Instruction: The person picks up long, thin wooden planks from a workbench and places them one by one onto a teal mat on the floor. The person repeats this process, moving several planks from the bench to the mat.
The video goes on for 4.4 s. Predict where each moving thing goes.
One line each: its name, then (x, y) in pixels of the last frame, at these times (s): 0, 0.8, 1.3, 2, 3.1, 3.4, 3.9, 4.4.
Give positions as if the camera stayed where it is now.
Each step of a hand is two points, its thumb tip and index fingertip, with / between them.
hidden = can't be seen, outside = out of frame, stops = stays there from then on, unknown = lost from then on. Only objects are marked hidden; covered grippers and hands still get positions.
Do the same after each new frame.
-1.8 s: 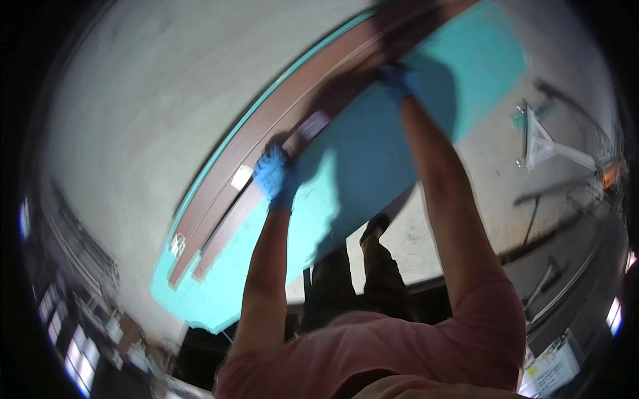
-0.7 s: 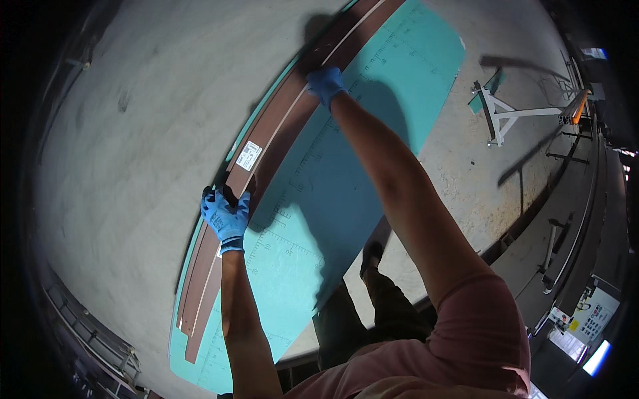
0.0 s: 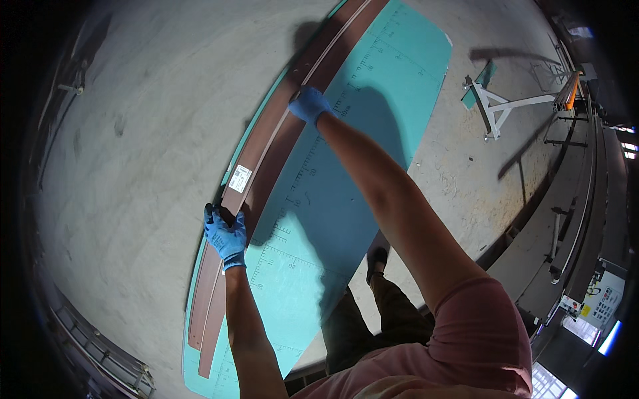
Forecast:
long brown wooden plank with white label: (250, 157) (274, 171) (320, 167) (513, 247) stops
long brown wooden plank with white label: hidden hidden hidden (533, 327) (533, 327) (525, 332) (521, 329) (514, 340)
left hand: (240, 214)/(214, 203) (239, 209)/(219, 196) (231, 208)/(204, 189) (323, 258)/(315, 255) (401, 267)/(391, 260) (421, 285)/(413, 283) (429, 301)/(421, 296) (450, 300)/(444, 292)
right hand: (294, 100)/(296, 101) (345, 207)/(346, 195) (370, 266)/(371, 260) (425, 289)/(422, 285) (486, 350)/(488, 348) (502, 354)/(507, 358) (494, 359)/(496, 362) (473, 377)/(478, 380)

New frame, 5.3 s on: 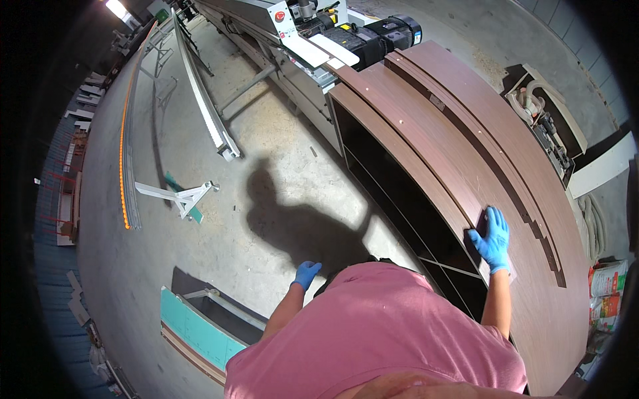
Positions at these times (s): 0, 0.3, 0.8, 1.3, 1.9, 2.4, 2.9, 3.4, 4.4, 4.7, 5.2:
long brown wooden plank with white label: (411, 138) (407, 130) (407, 129) (440, 167) (448, 184) (441, 170) (446, 177) (445, 178) (459, 205) (472, 224) (494, 261)
left hand: (321, 263)/(318, 264) (318, 263)/(315, 264) (315, 287)/(312, 291) (322, 265)/(319, 266) (322, 278)/(317, 280) (326, 282)/(321, 284) (336, 263)/(330, 262) (388, 201)/(379, 182) (439, 189)/(451, 167) (463, 223)/(468, 203) (484, 251)/(499, 231)
right hand: (470, 230)/(488, 207) (423, 172)/(436, 148) (428, 167)/(438, 149) (455, 203)/(466, 183) (443, 192)/(457, 170) (434, 176)/(449, 157) (460, 211)/(475, 190) (482, 247)/(496, 226) (512, 315)/(522, 294) (519, 327)/(530, 309) (509, 313)/(521, 303)

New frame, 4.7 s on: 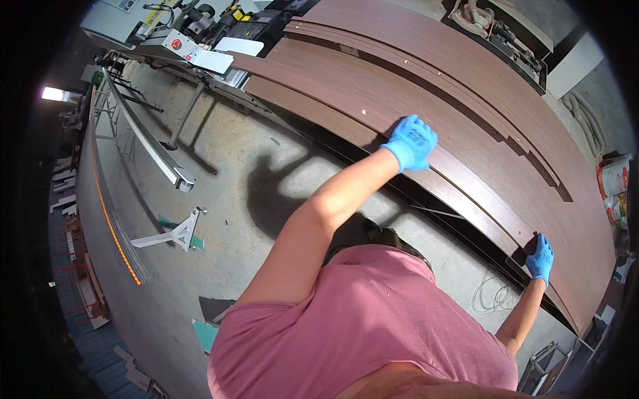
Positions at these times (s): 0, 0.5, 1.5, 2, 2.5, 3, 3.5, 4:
long brown wooden plank with white label: (439, 162) (475, 197) (383, 217) (336, 326) (295, 380) (327, 392) (320, 384) (325, 375)
left hand: (426, 165)/(425, 141) (460, 188)/(470, 161) (335, 219)/(349, 175) (306, 344)/(279, 323) outside (397, 392)/outside (393, 382)/(393, 390) (395, 376)/(398, 384)
right hand: (533, 256)/(540, 234) (516, 244)/(527, 231) (485, 238)/(504, 244) (372, 314)/(413, 285) (277, 390)/(274, 366) outside/(295, 396) (326, 385)/(325, 389) (336, 380)/(337, 382)

